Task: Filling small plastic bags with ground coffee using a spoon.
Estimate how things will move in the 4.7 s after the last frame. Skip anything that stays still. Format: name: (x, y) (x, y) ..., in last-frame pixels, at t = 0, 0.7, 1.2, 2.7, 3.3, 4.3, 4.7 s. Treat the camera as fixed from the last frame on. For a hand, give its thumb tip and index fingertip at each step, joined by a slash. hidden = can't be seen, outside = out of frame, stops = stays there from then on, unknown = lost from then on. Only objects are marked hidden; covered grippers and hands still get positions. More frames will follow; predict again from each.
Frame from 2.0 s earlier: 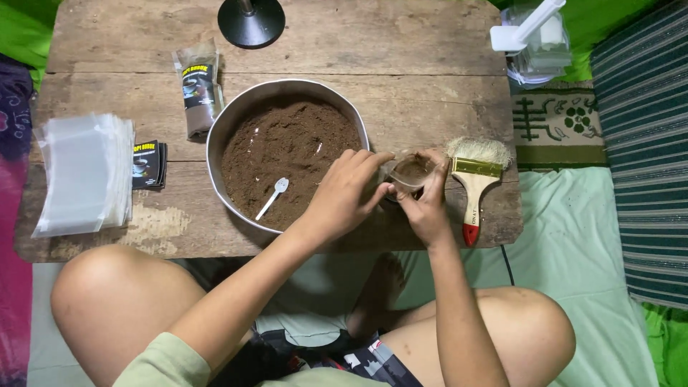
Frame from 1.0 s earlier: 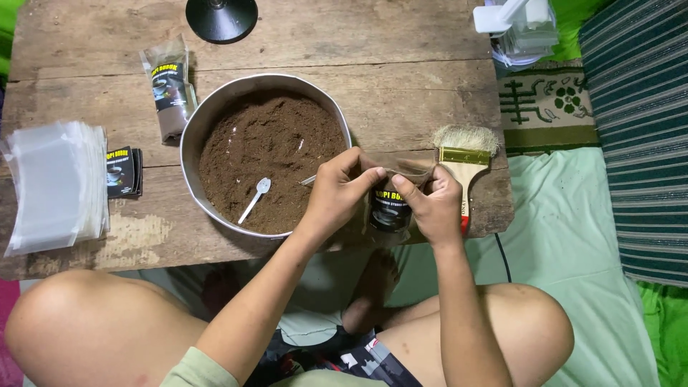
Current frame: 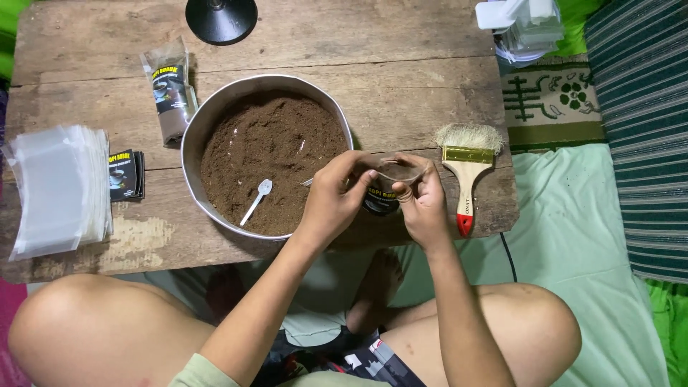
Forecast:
labelled pouch of ground coffee: (387, 188) (382, 176) (380, 200) (377, 206) (380, 208) (382, 206) (381, 200)
left hand: (374, 173)/(377, 159) (374, 184)/(372, 158) (373, 171)/(369, 167) (370, 177)/(369, 169) (374, 177)/(365, 177) (360, 176)/(355, 177) (365, 175)/(360, 174)
right hand: (394, 184)/(402, 156) (389, 182)/(394, 152) (392, 170)/(392, 170) (378, 178)/(381, 177) (387, 179)/(389, 177) (392, 173)/(400, 171) (394, 171)/(391, 172)

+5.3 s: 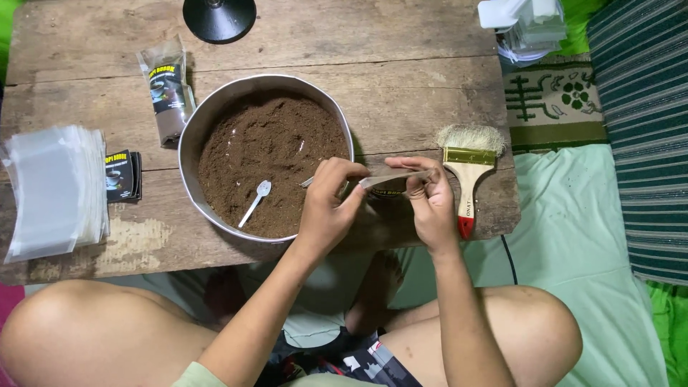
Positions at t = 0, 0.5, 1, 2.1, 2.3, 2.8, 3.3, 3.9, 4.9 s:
labelled pouch of ground coffee: (391, 188) (389, 188) (398, 190) (407, 193) (403, 191) (402, 191) (291, 166) (166, 100) (160, 102)
labelled pouch of ground coffee: (166, 92) (166, 92) (166, 92) (166, 92) (166, 92) (166, 92) (166, 92) hidden (192, 93)
left hand: (368, 184)/(369, 175) (371, 179)/(372, 178) (386, 191)/(386, 165) (383, 197)/(392, 177) (374, 205)/(384, 181) (364, 188)/(364, 182) (224, 168)/(215, 149) (138, 125)/(103, 94) (154, 123)/(127, 101)
right hand: (409, 177)/(400, 162) (406, 176)/(404, 177) (436, 186)/(418, 157) (401, 205)/(421, 168) (394, 213)/(410, 173) (417, 202)/(431, 197) (307, 172)/(320, 168) (157, 124)/(166, 90) (179, 143)/(163, 101)

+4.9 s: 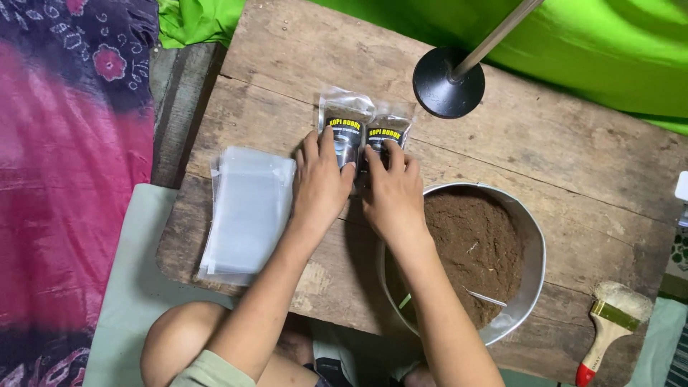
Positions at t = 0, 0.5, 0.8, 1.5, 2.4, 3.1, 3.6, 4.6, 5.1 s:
small white plastic spoon: (406, 300) (406, 300) (406, 300) (406, 300) (415, 269) (424, 252) hidden hidden hidden
small clear plastic spoon: (487, 299) (487, 299) (487, 299) (487, 299) (479, 293) (487, 271) (475, 253) (482, 254) (472, 272)
left hand: (351, 168)/(327, 131) (355, 176)/(329, 136) (364, 180)/(342, 137) (412, 287)/(401, 277) (404, 273)/(402, 269) (407, 265)/(406, 259) (440, 267)/(434, 269) (407, 252)/(403, 249) (429, 288)/(423, 284)
right hand: (367, 196)/(369, 150) (366, 199)/(379, 153) (376, 200)/(384, 162) (513, 301)/(518, 277) (476, 298)/(471, 287) (497, 276)/(486, 266) (475, 254)/(469, 244) (485, 262)/(486, 257) (472, 278)/(470, 275)

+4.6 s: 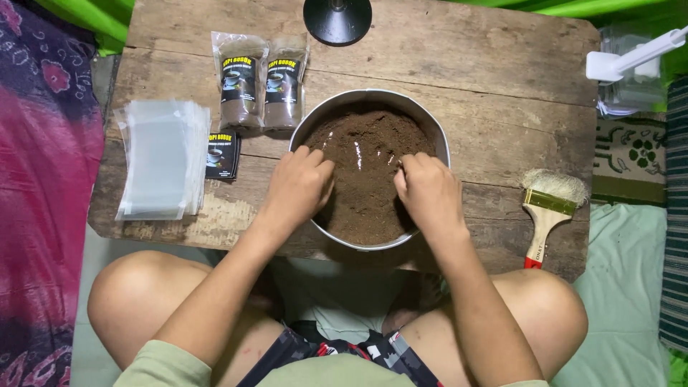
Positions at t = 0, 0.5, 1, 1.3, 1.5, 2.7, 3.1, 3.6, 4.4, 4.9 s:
small white plastic spoon: hidden hidden (357, 144) (375, 156) (354, 146) (341, 151) hidden hidden hidden hidden
small clear plastic spoon: (397, 162) (391, 181) (390, 139) (390, 149) (391, 155) (392, 161) (391, 171) (391, 186) (390, 208) (417, 155)
left hand: (329, 175)/(325, 173) (356, 205)/(351, 204) (355, 138)/(358, 133) (372, 163)/(376, 162) (355, 156)/(355, 154) (346, 175)/(344, 174) (347, 189)/(346, 197) (342, 183)/(335, 189) (351, 217)/(345, 220) (336, 152)/(331, 155)
right hand: (404, 172)/(405, 167) (394, 189)/(395, 189) (392, 147)/(386, 138) (394, 151)/(387, 143) (395, 159)/(389, 148) (398, 166)/(401, 166) (393, 184)/(398, 183) (397, 190)/(399, 191) (387, 215)/(394, 223) (412, 158)/(411, 155)

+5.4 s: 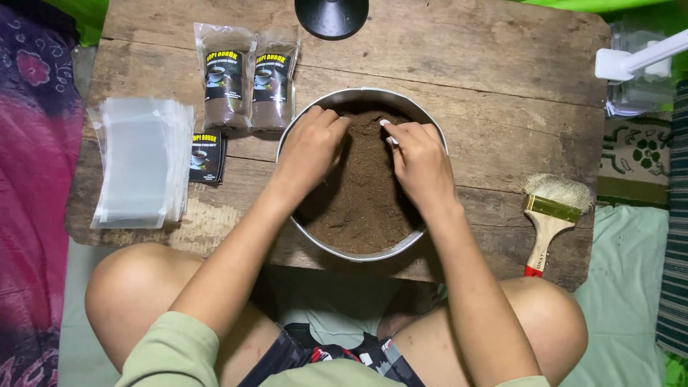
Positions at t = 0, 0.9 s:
small clear plastic spoon: (388, 131) (396, 199)
left hand: (344, 132)/(346, 124) (343, 201)/(334, 201)
right hand: (390, 140)/(385, 128) (396, 208)/(396, 208)

